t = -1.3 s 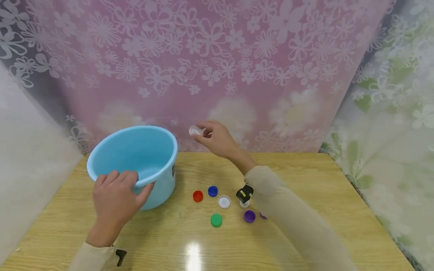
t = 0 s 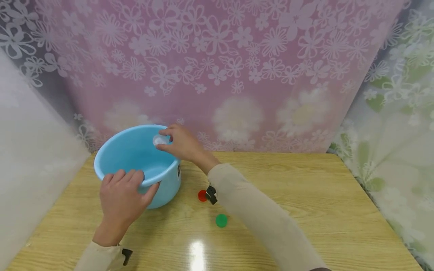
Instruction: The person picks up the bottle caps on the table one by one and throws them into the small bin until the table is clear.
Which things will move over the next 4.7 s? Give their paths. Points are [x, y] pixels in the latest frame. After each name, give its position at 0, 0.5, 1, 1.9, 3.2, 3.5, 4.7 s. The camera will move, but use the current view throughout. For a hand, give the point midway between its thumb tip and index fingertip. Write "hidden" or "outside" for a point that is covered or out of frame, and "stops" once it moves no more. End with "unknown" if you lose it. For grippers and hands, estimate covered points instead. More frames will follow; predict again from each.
purple bottle cap: [272, 216] [272, 216] [272, 216] [272, 216] [274, 214] [274, 215] [259, 161]
right hand: [163, 139] [163, 138] [196, 138] [265, 174] [274, 215] [274, 215] [260, 161]

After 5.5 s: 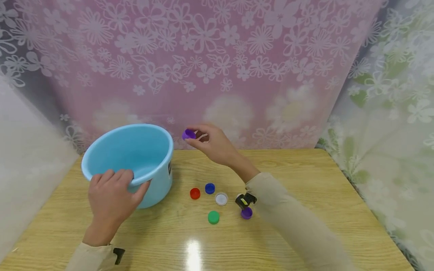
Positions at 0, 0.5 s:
purple bottle cap: [189, 135] [156, 144]
right hand: [191, 136] [158, 146]

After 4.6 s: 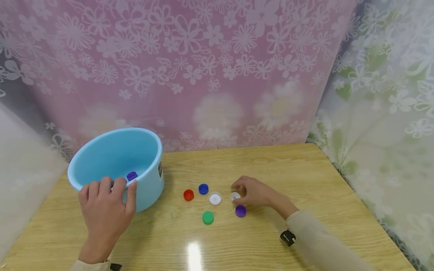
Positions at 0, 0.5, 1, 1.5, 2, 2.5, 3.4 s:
small white bottle cap with printed inside: [235, 197] [235, 197] [236, 197] [230, 181] [219, 151] [190, 136] [140, 151]
right hand: [237, 195] [238, 198] [239, 198] [233, 181] [223, 151] [195, 136] [144, 152]

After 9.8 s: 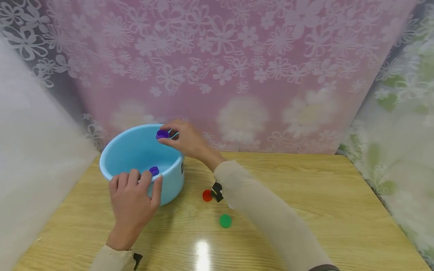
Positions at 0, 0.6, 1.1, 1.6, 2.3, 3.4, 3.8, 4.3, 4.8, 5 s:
purple bottle cap: [163, 135] [161, 139] [161, 140] [163, 169] stops
wide white bottle cap with clear rim: [235, 203] [235, 203] [235, 203] [235, 203] [235, 203] [235, 203] [235, 204] [235, 204] [228, 190] [226, 177]
right hand: [165, 136] [163, 140] [163, 141] [165, 138] [217, 151] [237, 205] [237, 205] [237, 205] [232, 190] [229, 178]

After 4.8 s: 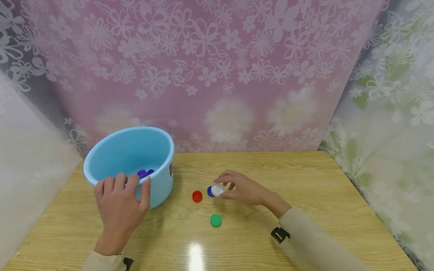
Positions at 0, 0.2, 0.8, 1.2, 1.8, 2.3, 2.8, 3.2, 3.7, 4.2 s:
wide white bottle cap with clear rim: [217, 190] [214, 177] [198, 148] [178, 141] [151, 140] [138, 148] [139, 150] hidden hidden hidden
right hand: [221, 189] [217, 177] [202, 149] [181, 141] [156, 141] [143, 147] [143, 149] [144, 148] [167, 144] [210, 161]

